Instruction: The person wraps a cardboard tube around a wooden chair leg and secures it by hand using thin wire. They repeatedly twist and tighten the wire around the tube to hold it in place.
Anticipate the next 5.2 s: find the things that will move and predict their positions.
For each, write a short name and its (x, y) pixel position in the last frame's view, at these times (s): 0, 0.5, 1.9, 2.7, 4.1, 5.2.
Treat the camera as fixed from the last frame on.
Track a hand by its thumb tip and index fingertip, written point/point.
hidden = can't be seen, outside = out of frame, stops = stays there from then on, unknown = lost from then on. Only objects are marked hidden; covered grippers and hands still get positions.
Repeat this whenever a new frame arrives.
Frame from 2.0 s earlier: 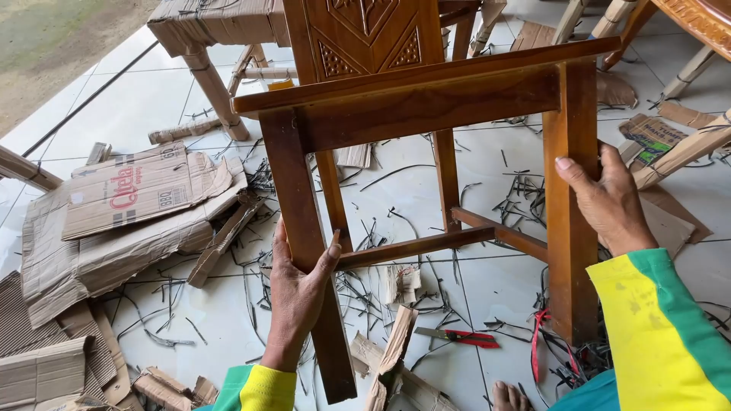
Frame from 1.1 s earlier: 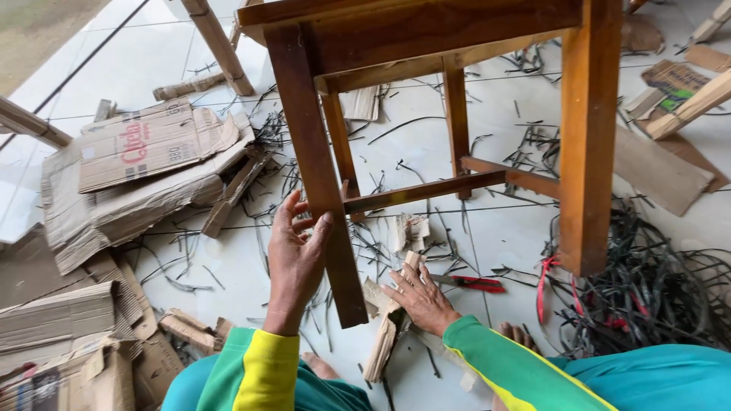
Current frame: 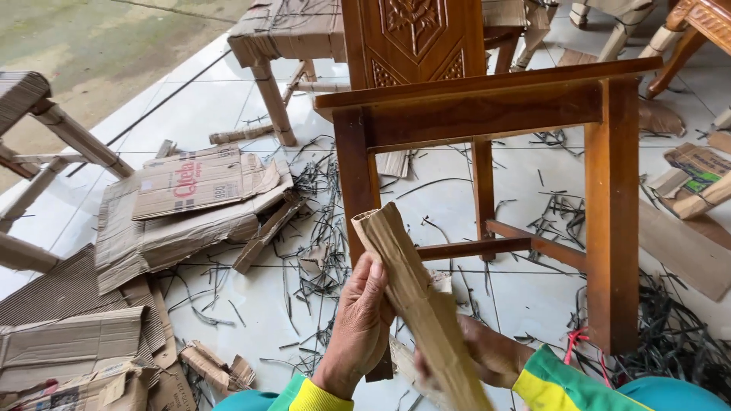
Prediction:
short brown cardboard sleeve: (420, 308) (378, 294) (373, 279) (368, 272) (368, 271) (370, 286)
left hand: (381, 264)/(389, 273) (369, 251)/(342, 217) (355, 264)/(348, 271) (346, 264)/(345, 254) (346, 304)/(358, 316) outside
right hand: (429, 332)/(413, 347) (405, 284)/(407, 283) (399, 269)/(400, 268) (391, 269)/(389, 272) (376, 308)/(363, 297) (397, 309)/(374, 322)

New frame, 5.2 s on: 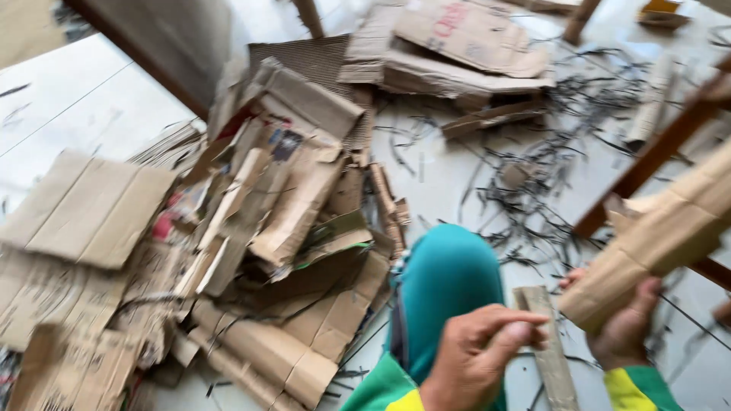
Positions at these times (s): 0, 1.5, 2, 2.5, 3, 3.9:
short brown cardboard sleeve: (651, 240) (623, 300) (597, 311) (567, 323) stops
long pale cardboard sleeve: (254, 346) (319, 80) outside outside outside outside
left hand: (524, 326)/(545, 320) (262, 177)/(272, 180) (588, 267)/(585, 264) (692, 218)/(696, 250) outside/(724, 110) outside
right hand: (657, 284)/(589, 271) (600, 357)/(590, 343) outside/(716, 232) (675, 282)/(656, 258) (658, 276)/(648, 250) (664, 258)/(661, 262)

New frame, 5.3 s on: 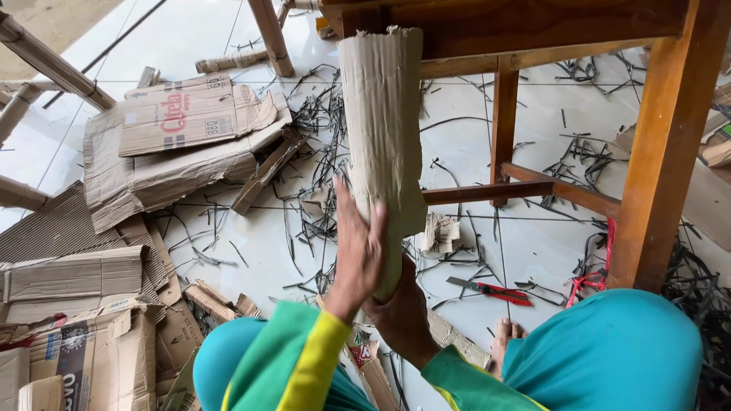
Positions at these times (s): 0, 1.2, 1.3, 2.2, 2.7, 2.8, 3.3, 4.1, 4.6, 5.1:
long pale cardboard sleeve: (383, 166) (382, 161) (382, 161) (374, 157) (381, 161) (382, 166) (385, 182) (387, 179) (386, 180) (379, 179)
thin black tie wire: (448, 172) (448, 172) (448, 172) (464, 188) (483, 224) (468, 218) (439, 312) (421, 302) (430, 295) (407, 249)
left hand: (381, 212)/(339, 181) (414, 275)/(406, 255) (414, 275)/(415, 264) (410, 274)/(404, 271) (412, 257)/(393, 239) (401, 246)/(388, 229) (354, 252)/(377, 261) (376, 252)/(386, 256) (363, 245)/(374, 248) (357, 247)/(359, 243)
right hand: (363, 296)/(396, 248) (372, 309)/(391, 261) (375, 313)/(390, 259) (473, 227)/(463, 220) (485, 222)/(482, 227) (478, 225)/(466, 220) (388, 253)/(395, 258) (391, 258)/(395, 257) (394, 252)/(391, 258) (414, 261)/(412, 249)

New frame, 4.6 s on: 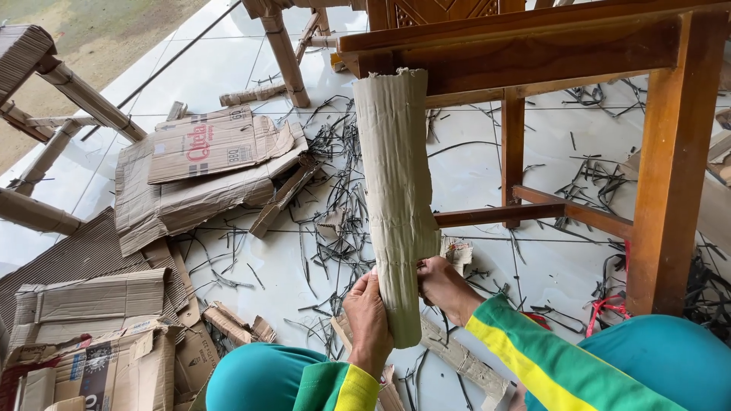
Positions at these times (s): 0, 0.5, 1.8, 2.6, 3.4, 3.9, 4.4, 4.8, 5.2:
thin black tie wire: (442, 317) (417, 272) (376, 297) (382, 291) (383, 282) (391, 288) (400, 294) (385, 290) (377, 293)
left hand: (375, 268)/(386, 271) (370, 270)/(372, 266) (375, 284)/(373, 280) (377, 282)/(361, 276) (385, 291)/(376, 275) (409, 285)/(372, 256) (397, 288)/(399, 277) (374, 280)/(367, 270) (374, 288)/(355, 288)
right hand: (406, 275)/(403, 281) (426, 283)/(423, 272) (391, 292)/(385, 292) (395, 287)/(395, 281) (394, 277)/(394, 276) (396, 285)/(399, 289) (405, 291)/(405, 291) (398, 288)/(405, 291) (387, 287)/(391, 288)

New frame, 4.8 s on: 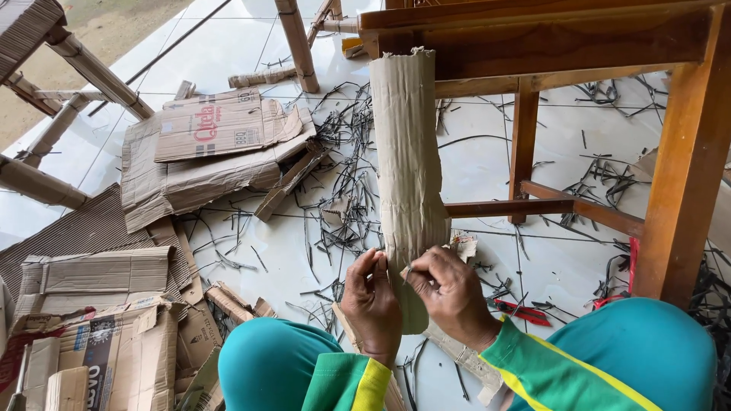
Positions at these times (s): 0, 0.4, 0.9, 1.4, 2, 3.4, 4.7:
left hand: (382, 264)/(376, 254) (383, 272)/(364, 271) (399, 270)/(389, 270) (387, 272)/(391, 252) (393, 266)/(394, 265) (397, 266)/(399, 268) (399, 268)/(401, 269)
right hand: (407, 273)/(414, 276) (395, 271)/(400, 273) (399, 268)/(395, 261) (404, 263)/(400, 263) (408, 269)/(406, 261) (416, 265)/(413, 264) (409, 268)/(413, 264)

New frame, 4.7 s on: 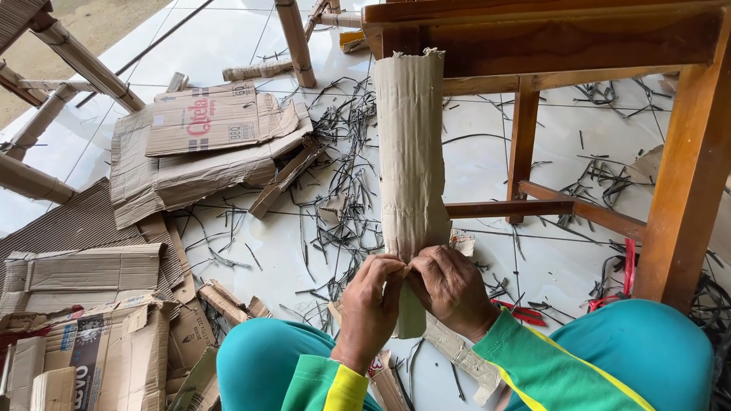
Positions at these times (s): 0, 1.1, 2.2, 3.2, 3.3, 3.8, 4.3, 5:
thin black tie wire: (407, 268) (411, 267) (409, 265) (400, 271) (400, 273) (395, 269) (380, 276) (401, 277)
left hand: (399, 269)/(400, 271) (403, 265)/(400, 268) (403, 263)/(402, 269) (380, 259)/(380, 266) (385, 264)/(385, 267) (382, 272)/(385, 270) (382, 264)/(383, 284) (378, 271)/(381, 286)
right hand: (409, 269)/(412, 265) (418, 269)/(417, 265) (419, 269)/(410, 260) (414, 277)/(415, 281) (411, 277)/(413, 282) (418, 279)/(412, 282) (381, 280)/(389, 295) (487, 274)/(484, 286)

